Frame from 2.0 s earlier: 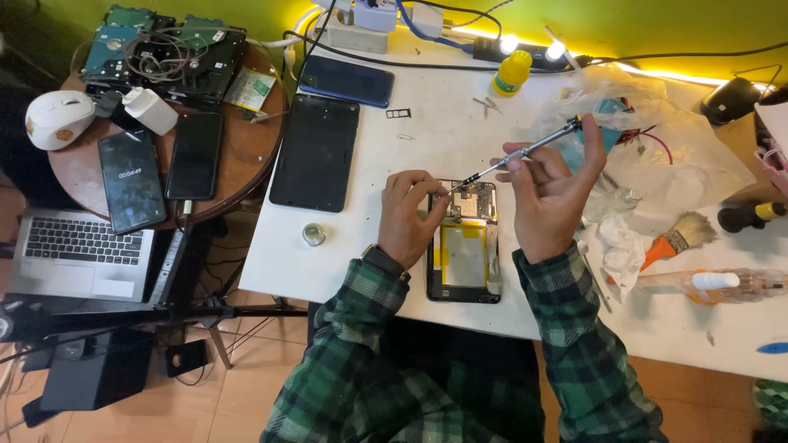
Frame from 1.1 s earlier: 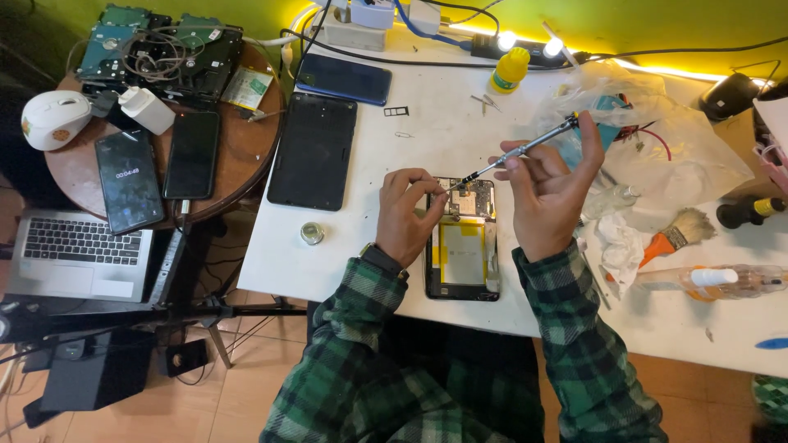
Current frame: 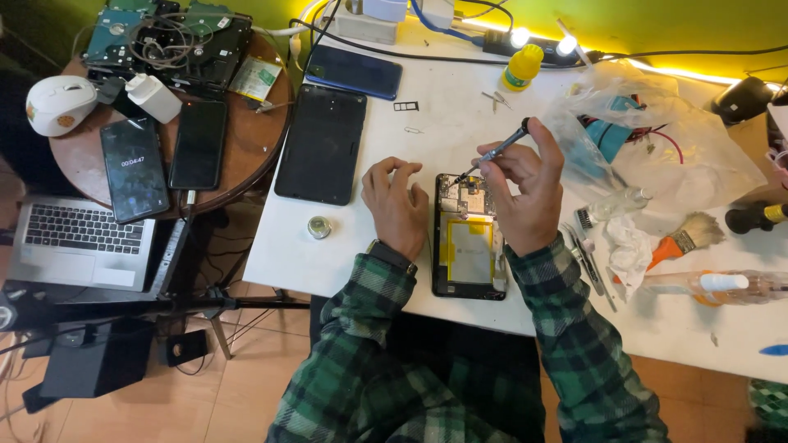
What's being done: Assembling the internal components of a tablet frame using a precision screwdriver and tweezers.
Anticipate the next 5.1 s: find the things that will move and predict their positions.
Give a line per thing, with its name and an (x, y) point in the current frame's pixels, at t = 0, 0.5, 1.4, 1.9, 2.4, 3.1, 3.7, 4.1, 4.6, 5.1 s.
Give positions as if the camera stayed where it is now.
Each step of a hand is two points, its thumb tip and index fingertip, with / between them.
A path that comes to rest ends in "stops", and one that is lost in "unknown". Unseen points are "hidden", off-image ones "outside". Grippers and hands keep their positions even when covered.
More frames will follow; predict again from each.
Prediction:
silver precision screwdriver: (494, 151) (486, 158) (470, 169) (471, 154) (464, 158) (468, 164) (537, 155) (543, 146) (531, 146) (529, 144)
left hand: (412, 189)/(418, 171) (408, 188)/(420, 174) (405, 188)/(422, 173) (406, 188)/(422, 173) (405, 191)/(419, 172) (414, 171)/(412, 168) (440, 175)/(438, 175) (451, 181)/(438, 174) (448, 179)/(432, 174) (448, 178)/(431, 173)
right hand: (486, 165)/(538, 119) (477, 173)/(520, 128) (459, 181)/(493, 146) (459, 173)/(482, 126) (454, 174)/(475, 129) (454, 177)/(478, 138) (520, 169)/(592, 121) (538, 152)/(630, 116) (529, 146)/(613, 118) (528, 144)/(612, 117)

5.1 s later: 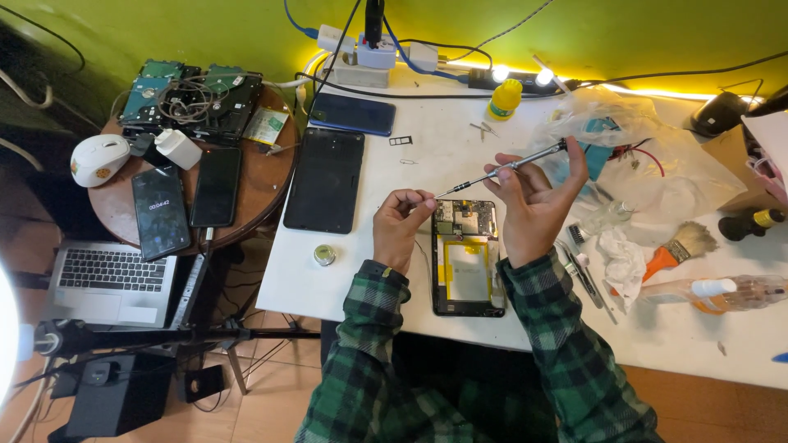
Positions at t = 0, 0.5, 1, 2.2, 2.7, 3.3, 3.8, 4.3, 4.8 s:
silver precision screwdriver: (505, 169) (504, 183) (501, 168) (464, 169) (451, 170) (438, 166) (442, 172) (448, 169) (439, 167)
right hand: (503, 169)/(575, 141) (504, 175)/(574, 165) (496, 168)/(559, 143) (458, 176)/(492, 138) (450, 178)/(476, 140) (437, 174)/(453, 131) (435, 174)/(459, 139) (434, 176)/(470, 136) (439, 175)/(453, 133)

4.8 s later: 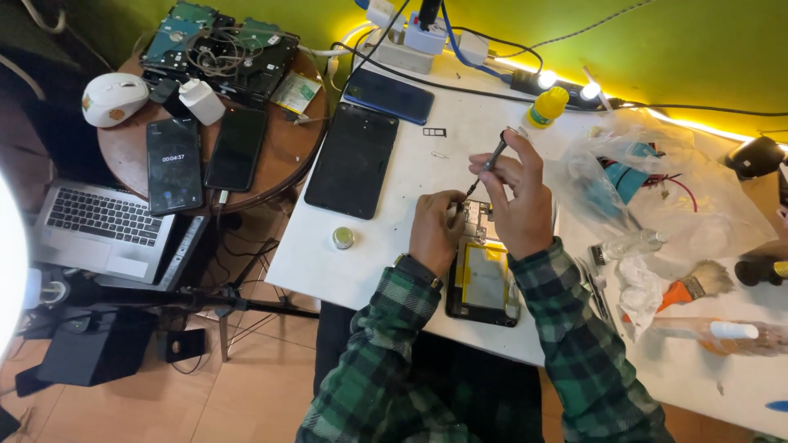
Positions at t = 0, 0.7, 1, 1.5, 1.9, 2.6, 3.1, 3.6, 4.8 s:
silver precision screwdriver: (488, 166) (491, 169) (490, 166) (496, 165) (492, 166) (498, 168) (467, 172) (456, 170) (475, 174)
left hand: (461, 216)/(464, 197) (461, 215)/(465, 197) (463, 215)/(465, 197) (461, 215)/(463, 197) (462, 215)/(465, 196) (458, 209)/(460, 190) (402, 200)/(412, 188) (414, 204)/(411, 198) (429, 201)/(422, 205)
right hand: (485, 173)/(512, 132) (479, 173)/(515, 137) (479, 170)/(512, 132) (487, 170)/(525, 135) (489, 169)/(521, 130) (491, 171)/(528, 134) (463, 177)/(499, 143) (454, 171)/(493, 137) (474, 176)/(531, 140)

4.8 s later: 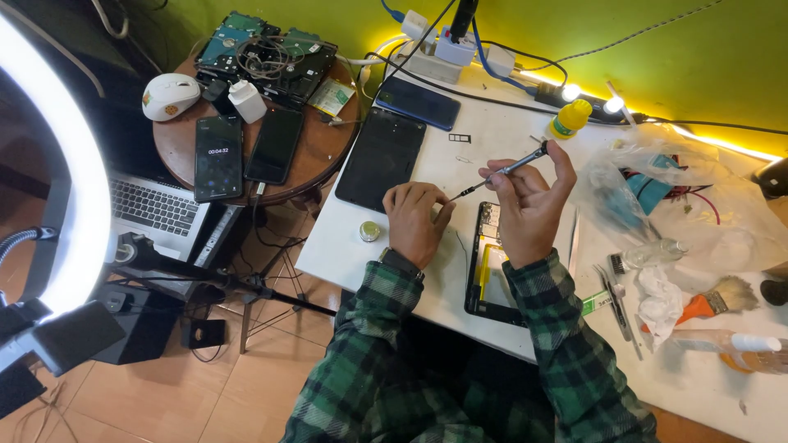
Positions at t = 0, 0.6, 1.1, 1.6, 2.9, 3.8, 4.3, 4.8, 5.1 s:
silver precision screwdriver: (499, 174) (503, 174) (501, 175) (519, 188) (610, 220) (627, 217) (609, 199) (588, 193) (584, 191)
left hand: (452, 202)/(445, 205) (452, 204)/(444, 206) (453, 206)/(444, 207) (467, 213)/(455, 213) (535, 236)/(517, 231) (536, 239)/(521, 220) (519, 227)/(513, 212) (512, 232)/(507, 210) (512, 232)/(505, 210)
right hand: (497, 176)/(554, 143) (499, 177)/(558, 145) (496, 178)/(550, 146) (507, 194)/(568, 166) (610, 217)/(699, 212) (609, 220)/(698, 211) (604, 204)/(665, 185) (584, 198)/(634, 174) (577, 197)/(626, 171)

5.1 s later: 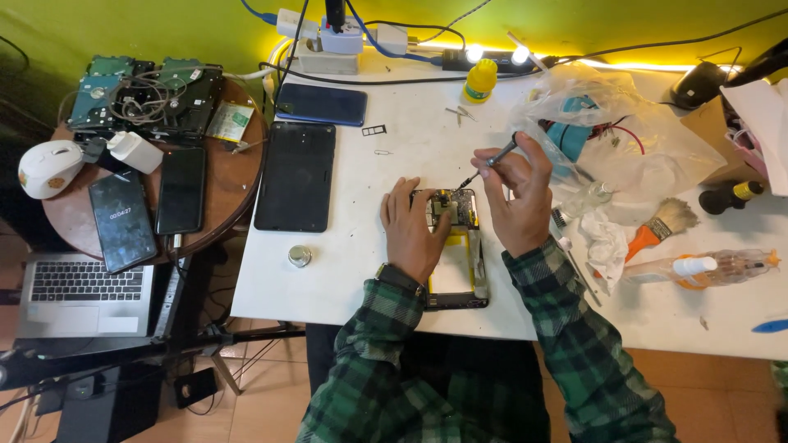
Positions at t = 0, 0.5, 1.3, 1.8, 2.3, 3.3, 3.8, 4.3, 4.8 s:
silver precision screwdriver: (490, 162) (463, 158) (463, 157) (476, 160) (464, 154) (481, 155) (471, 157) stops
right hand: (488, 170)/(524, 133) (459, 164)/(470, 123) (455, 162)/(473, 119) (459, 162)/(504, 126) (459, 166)/(479, 115) (463, 162)/(504, 118) (460, 160)/(489, 118) (459, 162)/(486, 119) (462, 162)/(492, 123)

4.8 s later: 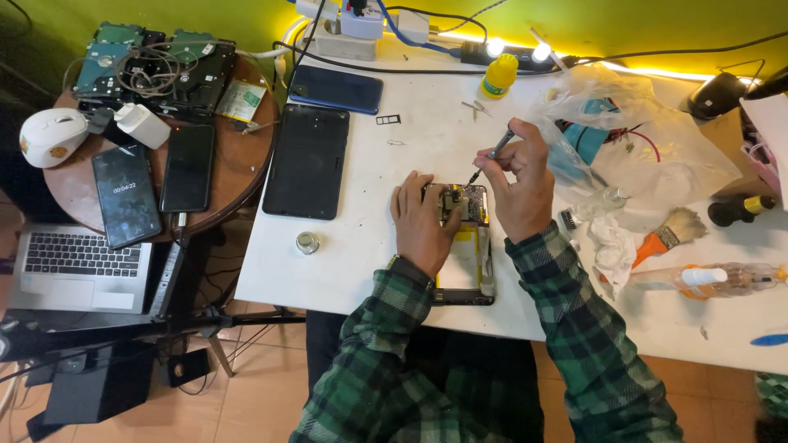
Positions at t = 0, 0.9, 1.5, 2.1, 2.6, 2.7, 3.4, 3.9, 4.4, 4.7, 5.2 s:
silver precision screwdriver: (492, 153) (387, 136) (488, 144) (512, 159) (527, 161) (528, 162) (528, 167) (523, 168) (547, 160) (538, 158) (535, 158)
left hand: (459, 210)/(445, 191) (452, 201)/(439, 178) (433, 188)/(424, 183) (445, 193)/(446, 192) (449, 197)/(445, 194) (450, 197)/(445, 196) (451, 197)/(447, 196) (449, 197)/(447, 195) (457, 201)/(447, 185) (457, 208)/(452, 190) (457, 207)/(451, 192)
right hand: (482, 156)/(517, 118) (385, 142)/(405, 98) (481, 148)/(549, 108) (501, 167)/(567, 128) (523, 161)/(606, 130) (524, 163)/(607, 132) (525, 165)/(609, 137) (523, 168)/(608, 135) (542, 160)/(620, 134) (531, 161)/(594, 132) (529, 160)/(586, 129)

